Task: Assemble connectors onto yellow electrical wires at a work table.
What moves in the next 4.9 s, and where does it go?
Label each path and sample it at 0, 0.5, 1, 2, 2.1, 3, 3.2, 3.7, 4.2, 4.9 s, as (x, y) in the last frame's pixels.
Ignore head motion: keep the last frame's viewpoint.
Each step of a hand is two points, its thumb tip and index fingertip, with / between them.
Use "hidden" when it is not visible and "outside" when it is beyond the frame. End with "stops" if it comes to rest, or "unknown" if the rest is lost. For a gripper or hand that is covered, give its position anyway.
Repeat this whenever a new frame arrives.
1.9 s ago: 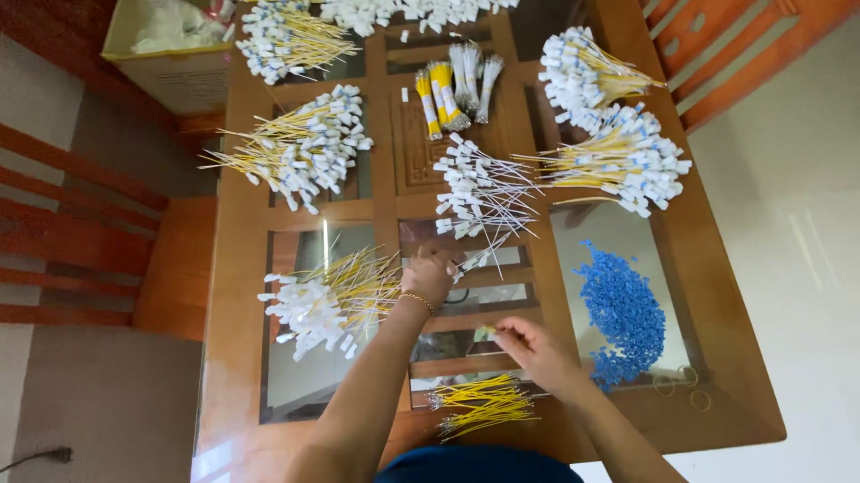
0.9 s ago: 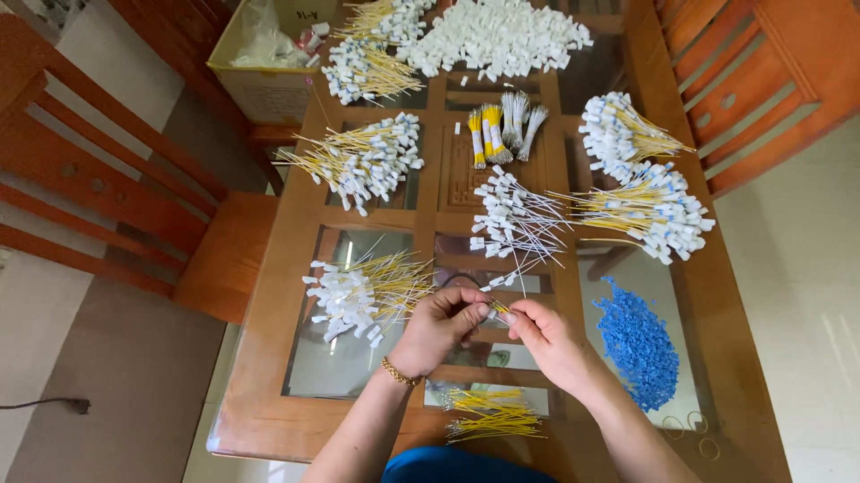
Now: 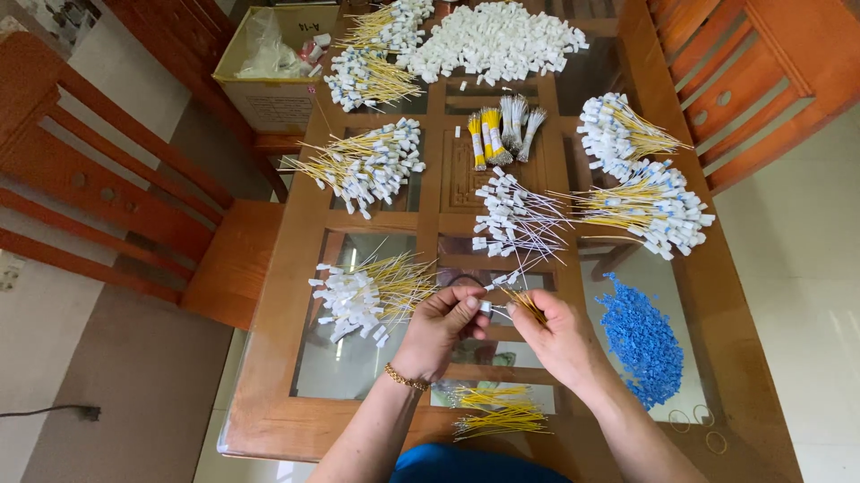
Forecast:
bunch of yellow wires: (528, 306) (520, 303) (517, 314) (545, 290) (543, 297) (526, 293) (527, 294) (541, 311) (540, 312) (525, 314)
white connector with wire: (485, 307) (488, 308) (488, 311) (327, 258) (326, 254) hidden hidden hidden hidden hidden
white connector with wire: (489, 287) (489, 287) (489, 287) (489, 287) (489, 287) (483, 284) (484, 293) (493, 309) (497, 312) (500, 317)
left hand: (474, 298)/(482, 293) (477, 302)/(480, 297) (477, 302)/(481, 300) (365, 273)/(362, 269) (384, 268)/(379, 260) (490, 286)/(491, 280) (487, 294)/(490, 291) (483, 304)/(489, 296) (486, 304)/(491, 300) (490, 310)/(493, 308)
right hand: (516, 312)/(512, 322) (511, 314)/(507, 314) (509, 316)/(510, 312) (549, 300)/(547, 301) (542, 308)/(542, 310) (521, 301)/(522, 301) (518, 302)/(516, 301) (524, 315)/(518, 314) (520, 319)/(519, 315) (511, 318)/(509, 318)

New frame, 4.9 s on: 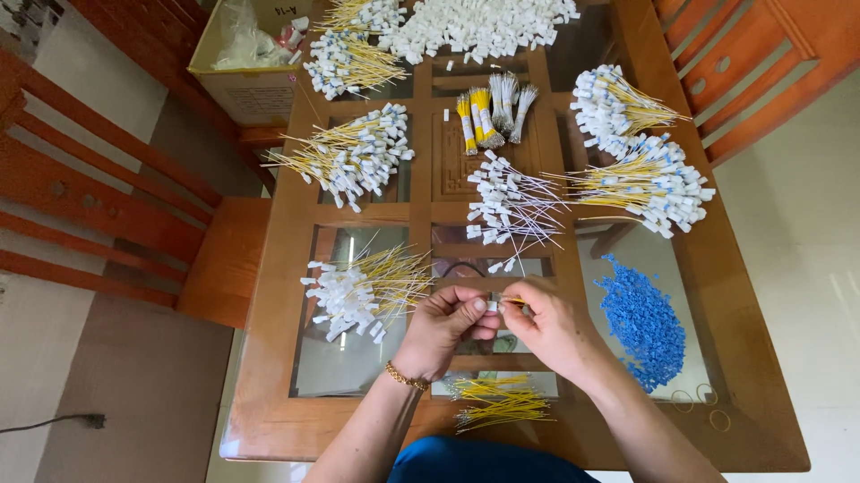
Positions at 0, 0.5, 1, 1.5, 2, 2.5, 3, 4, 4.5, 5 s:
bunch of yellow wires: (517, 302) (583, 263) (568, 280) (521, 268) (515, 295) (525, 291) (504, 299) (566, 269) (522, 263) (530, 281)
white connector with wire: (492, 306) (332, 270) hidden hidden hidden hidden hidden hidden hidden hidden
white connector with wire: (494, 267) (494, 267) (488, 255) (477, 262) (477, 295) (478, 295) (482, 299) hidden hidden hidden
white connector with wire: (509, 264) (509, 264) (509, 264) (509, 264) (509, 264) (509, 264) (509, 264) (500, 251) (484, 256) (495, 283)
left hand: (481, 301)/(484, 298) (372, 284)/(369, 279) (496, 269)/(490, 249) (479, 270)/(482, 261) (463, 291)/(474, 282) (464, 290)/(474, 284) (469, 295)/(476, 289) (508, 261)/(504, 251) (487, 260)/(490, 258) (488, 282)/(493, 280)
right hand: (503, 307)/(501, 307) (579, 272)/(572, 273) (557, 286)/(554, 283) (510, 272)/(511, 271) (507, 296)/(509, 300) (514, 299)/(509, 300) (498, 298)/(495, 303) (558, 266)/(554, 267) (512, 267)/(508, 266) (509, 286)/(508, 282)

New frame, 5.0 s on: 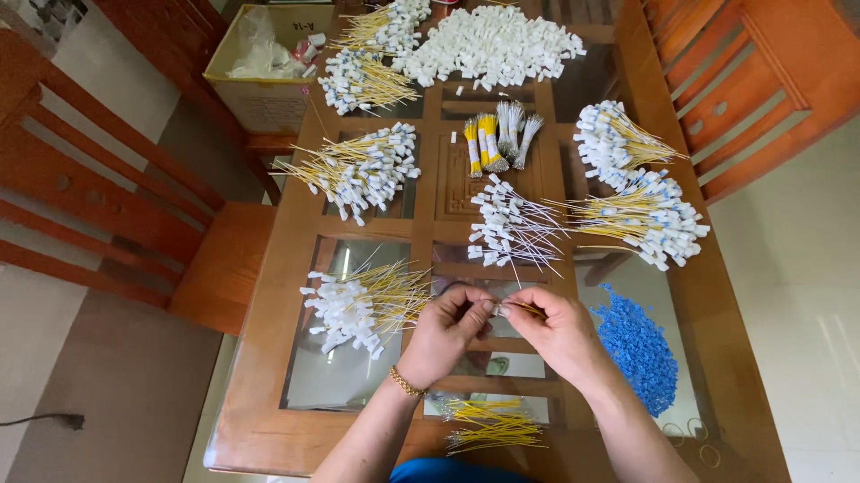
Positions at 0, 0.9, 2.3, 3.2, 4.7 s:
bunch of yellow wires: (529, 309) (530, 317) (575, 306) (519, 304) (529, 328)
white connector with wire: hidden hidden (482, 215) (477, 298) (495, 323)
left hand: (488, 307)/(492, 305) (482, 307)/(486, 302) (497, 245)/(507, 242) (467, 296)/(475, 287) (478, 320)/(487, 313)
right hand: (509, 312)/(507, 309) (511, 318)/(507, 322) (566, 309)/(565, 309) (510, 302)/(510, 308) (518, 332)/(514, 332)

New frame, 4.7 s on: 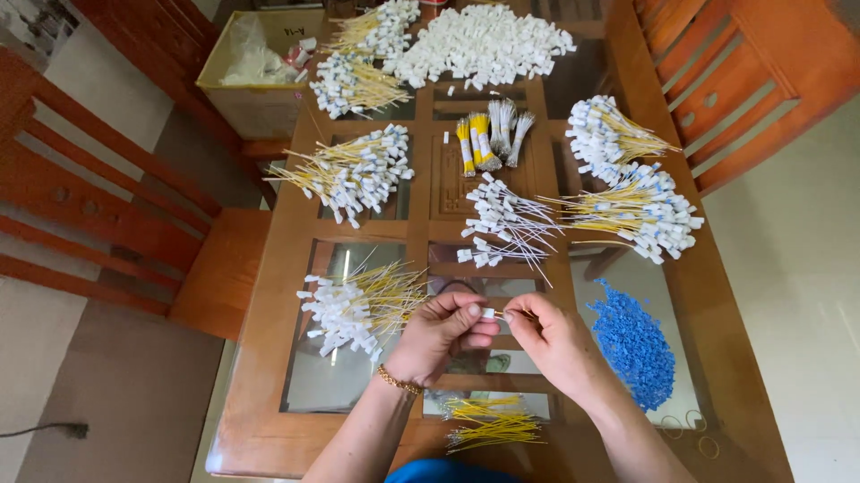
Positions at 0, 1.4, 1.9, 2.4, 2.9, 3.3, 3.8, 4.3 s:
bunch of yellow wires: (521, 317) (561, 267) (529, 252) (520, 288) (521, 304) (490, 308) hidden hidden
pile of white wires with connectors: (505, 220) (505, 220) (505, 220) (505, 220) (505, 220) (505, 220) (492, 204) (487, 238)
white connector with wire: (464, 255) (465, 235) (487, 261) (500, 289) (507, 304) (477, 308) (316, 252) hidden
left hand: (472, 310)/(480, 304) (464, 248)/(468, 234) (483, 264)/(482, 255) (490, 290)/(492, 280) (501, 304)/(500, 298) (470, 311)/(467, 305) (357, 264)/(355, 258) (453, 277)/(450, 267)
right hand: (510, 321)/(506, 320) (557, 276)/(553, 269) (525, 252)/(524, 256) (520, 287)/(518, 292) (519, 300)/(523, 309) (493, 306)/(492, 311) (493, 204)/(500, 183) (484, 244)/(488, 218)

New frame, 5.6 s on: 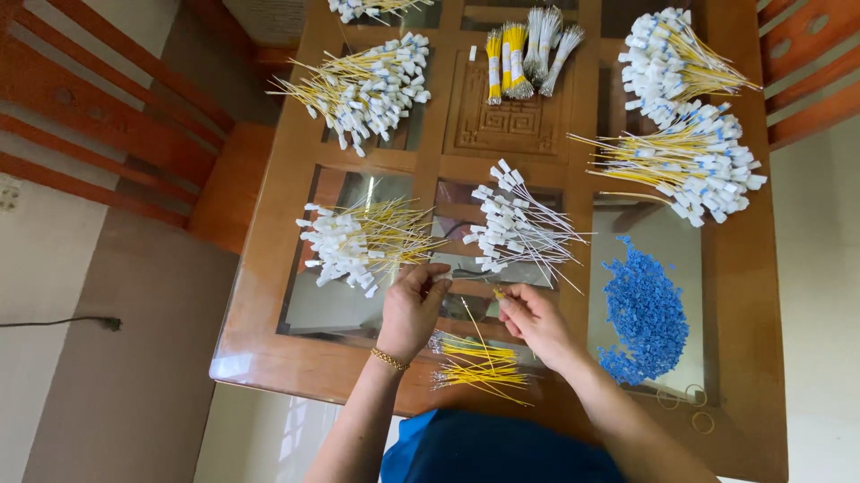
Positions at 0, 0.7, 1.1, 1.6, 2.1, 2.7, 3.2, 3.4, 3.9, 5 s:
bunch of yellow wires: (501, 295) (535, 294) (553, 293) (569, 288) (564, 296) (543, 292) (568, 263) (555, 270) (553, 285) (587, 275)
white connector with wire: (442, 275) (502, 288) (509, 289) (505, 290) (508, 293) (509, 293) (345, 228) hidden hidden hidden
left hand: (447, 286)/(446, 271) (503, 291)/(506, 289) (506, 288)/(513, 289) (512, 297)/(512, 280) (505, 295)/(511, 282) (510, 292)/(513, 282) (374, 240)/(372, 232) (383, 243)/(380, 233) (469, 306)/(468, 304) (498, 272)/(491, 256)
right hand: (504, 299)/(498, 299) (529, 304)/(528, 306) (534, 300)/(532, 297) (546, 294)/(546, 287) (542, 305)/(546, 300) (531, 298)/(530, 298) (565, 273)/(563, 266) (560, 281)/(558, 279) (541, 290)/(541, 285) (561, 278)/(557, 269)

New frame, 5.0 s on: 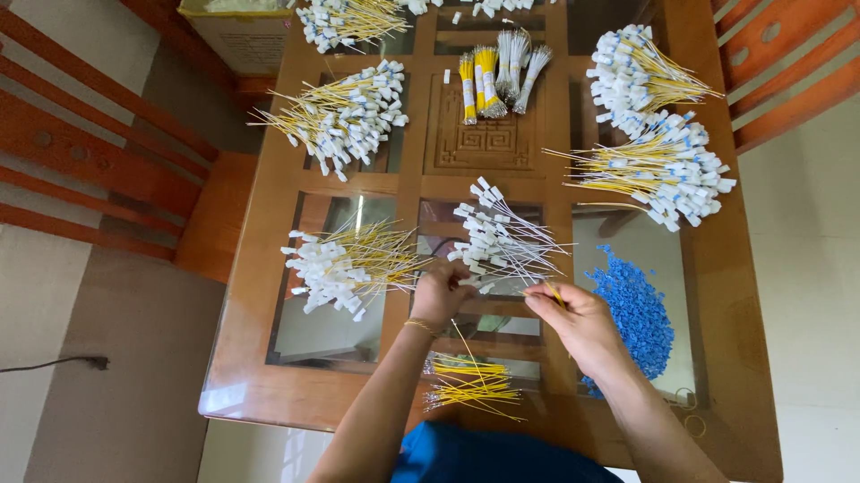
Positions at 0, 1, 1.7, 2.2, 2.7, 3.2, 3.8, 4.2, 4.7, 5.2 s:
bunch of yellow wires: (555, 295) (536, 306) (535, 310) (531, 309) (521, 317) (564, 268) (538, 295) (540, 295) (538, 309) (538, 319)
white connector with wire: (466, 282) (477, 301) (482, 306) (483, 308) (488, 317) (327, 260) hidden hidden hidden hidden
white connector with wire: hidden hidden hidden hidden hidden (448, 300) (442, 287) (470, 288) (487, 309) (495, 318)
left hand: (475, 293)/(467, 278) (464, 295)/(472, 285) (464, 297)/(477, 295) (465, 296)/(477, 299) (480, 307)/(481, 310) (358, 262)/(361, 262) (449, 301)/(448, 293) (471, 299)/(471, 285) (474, 307)/(481, 293) (480, 311)/(489, 301)
right hand: (530, 300)/(525, 291) (514, 308)/(512, 307) (512, 314)/(512, 314) (515, 316)/(505, 310) (511, 319)/(512, 323) (555, 279)/(540, 271) (519, 304)/(518, 300) (514, 302)/(510, 297) (520, 315)/(518, 314) (519, 322)/(516, 319)

